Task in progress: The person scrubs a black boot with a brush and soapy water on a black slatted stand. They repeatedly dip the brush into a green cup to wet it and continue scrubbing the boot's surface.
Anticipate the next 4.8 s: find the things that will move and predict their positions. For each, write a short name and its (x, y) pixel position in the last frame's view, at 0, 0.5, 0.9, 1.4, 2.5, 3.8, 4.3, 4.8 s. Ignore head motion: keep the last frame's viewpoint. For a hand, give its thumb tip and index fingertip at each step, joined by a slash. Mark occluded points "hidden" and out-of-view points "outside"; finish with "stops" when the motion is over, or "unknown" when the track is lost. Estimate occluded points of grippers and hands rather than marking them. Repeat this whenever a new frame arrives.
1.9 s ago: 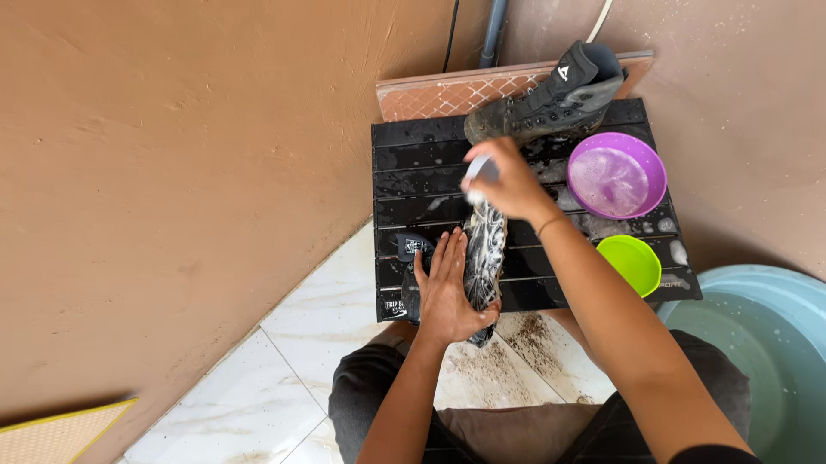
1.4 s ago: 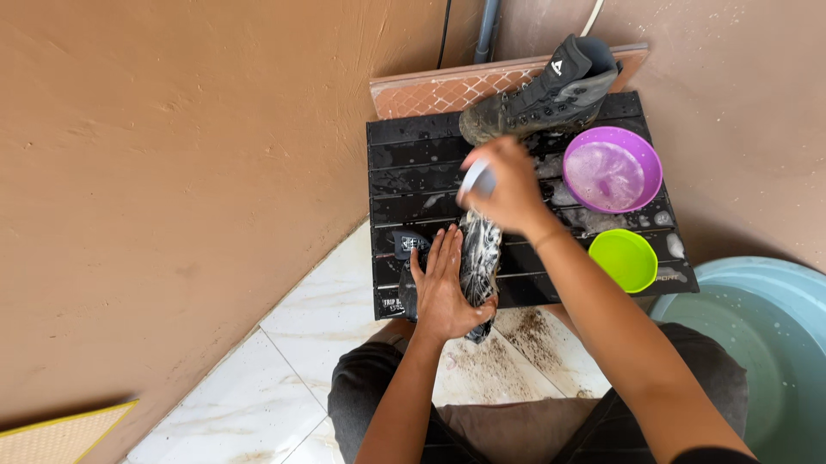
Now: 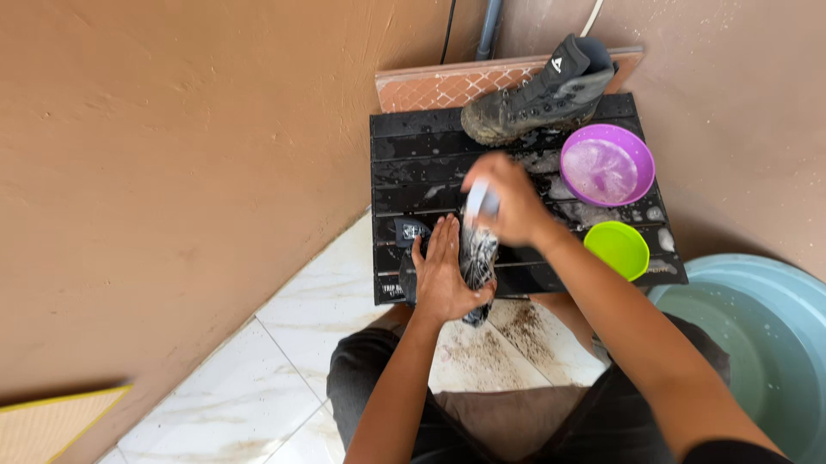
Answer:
wet black boot: (471, 258) (472, 245) (472, 251) (473, 249) (471, 251) (475, 228) (475, 228) (472, 235)
white scrub brush: (480, 201) (488, 153) (481, 159) (507, 188) (492, 217) (475, 271) (478, 275) (486, 260)
left hand: (489, 286)/(456, 221) (489, 285)/(456, 220) (490, 285)/(457, 221) (490, 287)/(457, 221) (503, 306)/(456, 229) (500, 316)/(459, 237) (500, 311)/(459, 236) (506, 309)/(460, 235)
right hand: (467, 214)/(465, 185) (473, 160)/(478, 141) (463, 165)/(469, 144) (489, 199)/(501, 172) (477, 226)/(485, 204) (464, 296)/(463, 279) (466, 301)/(466, 279) (471, 284)/(478, 266)

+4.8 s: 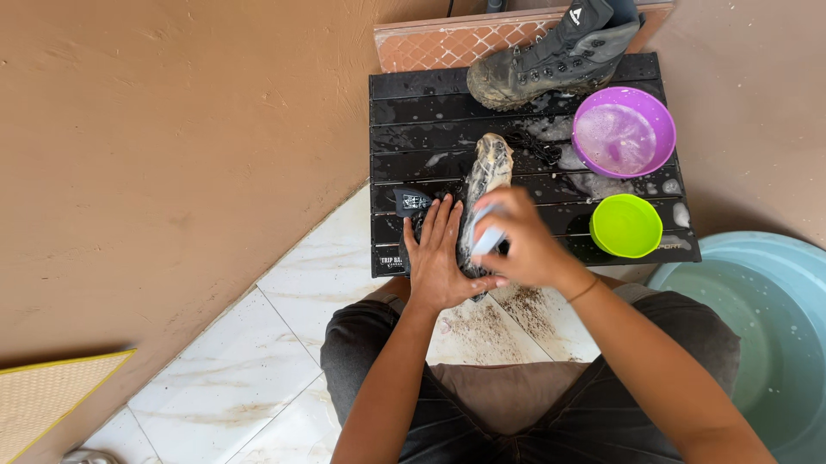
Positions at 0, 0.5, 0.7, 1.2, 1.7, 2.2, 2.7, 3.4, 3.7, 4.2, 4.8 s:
white scrub brush: (488, 233) (515, 220) (513, 206) (514, 183) (509, 140) (516, 154) (485, 246) (535, 225) stops
green plastic cup: (626, 227) (626, 227) (626, 227) (626, 227) (626, 227) (626, 227) (626, 227) (626, 227) (619, 223) (542, 246) (527, 248)
left hand: (507, 285)/(461, 206) (505, 278)/(459, 201) (505, 276)/(460, 203) (494, 271)/(462, 202) (493, 273)/(462, 204) (494, 273)/(462, 203) (506, 305)/(465, 208) (512, 278)/(471, 199) (504, 300)/(481, 202) (509, 298)/(479, 200) (509, 273)/(480, 201)
right hand: (471, 258)/(479, 239) (499, 238)/(518, 222) (493, 218)/(513, 206) (499, 189)/(514, 176) (497, 154)/(508, 129) (501, 160)/(514, 144) (470, 266)/(481, 241) (521, 245)/(549, 208) (584, 248)/(651, 198) (526, 289)/(561, 200) (520, 288)/(528, 205)

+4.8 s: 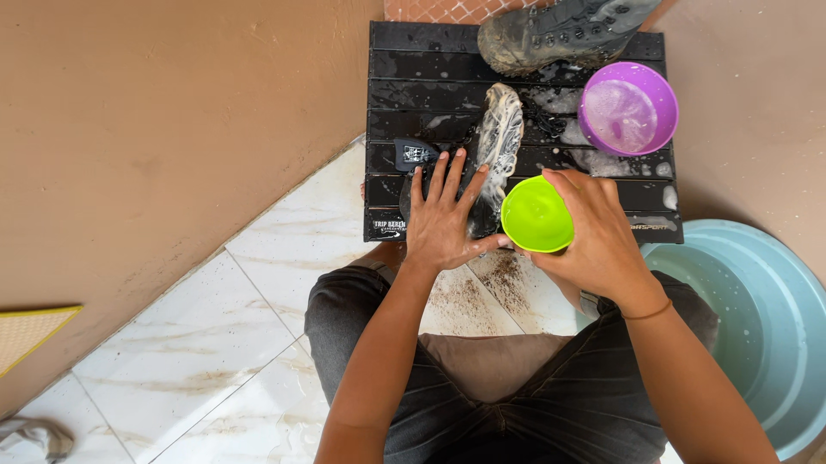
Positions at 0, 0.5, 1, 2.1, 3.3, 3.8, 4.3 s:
wet black boot: (487, 165) (487, 163) (483, 159) (484, 161) (496, 170) (489, 165) (501, 145)
green plastic cup: (538, 215) (546, 163) (553, 90) (560, 145) (608, 194) (615, 196) (626, 197)
left hand: (511, 243)/(487, 165) (484, 205)/(489, 168) (484, 205)/(487, 168) (501, 218)/(496, 177) (489, 258)/(481, 161) (508, 173)/(477, 129) (521, 193)/(520, 122)
right hand: (525, 257)/(543, 171) (532, 202)/(554, 119) (539, 126)/(567, 43) (546, 181)/(576, 105) (586, 226)/(642, 166) (608, 197)/(630, 177) (583, 204)/(596, 188)

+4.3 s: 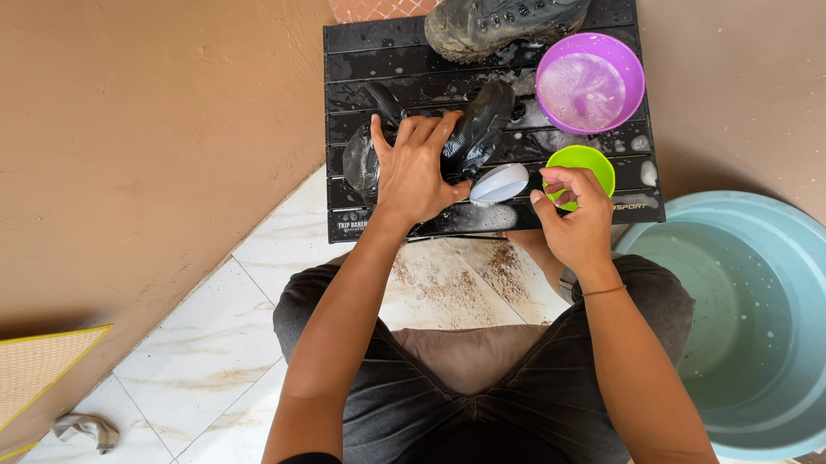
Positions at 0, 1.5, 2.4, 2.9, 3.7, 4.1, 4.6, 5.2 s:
wet black boot: (441, 139) (443, 162) (440, 156) (412, 143) (419, 140) (412, 127) (424, 150) (455, 138)
white scrub brush: (499, 184) (506, 198) (528, 174) (538, 167) (517, 156) (487, 183) (546, 132) (491, 157)
left hand: (468, 186)/(457, 114) (451, 210)/(476, 146) (487, 209)/(469, 141) (494, 190)/(473, 140) (496, 198)/(488, 148) (481, 186)/(482, 145) (475, 181)/(458, 125) (480, 163)/(468, 115)
right hand: (535, 192)/(544, 174) (511, 209)/(513, 184) (546, 146)/(545, 131) (519, 167)/(556, 140) (483, 171)/(533, 123) (449, 226)/(481, 174) (528, 139)/(572, 94) (438, 198)/(483, 142)

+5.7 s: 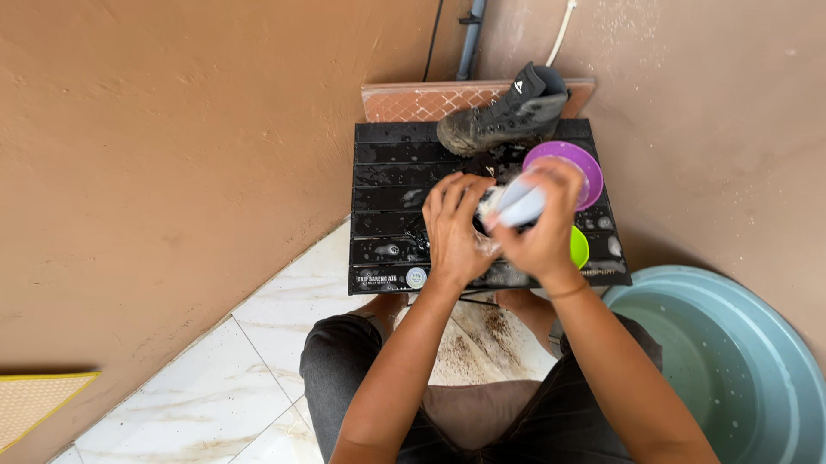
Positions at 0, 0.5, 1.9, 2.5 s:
white scrub brush: (515, 204) (527, 188) (508, 200) (515, 178)
left hand: (500, 226)/(495, 183) (505, 226)/(485, 173) (493, 221)/(490, 170) (518, 229)/(490, 173)
right hand: (489, 210)/(524, 180) (498, 192)/(535, 165) (484, 212)/(509, 174) (488, 182)/(513, 152)

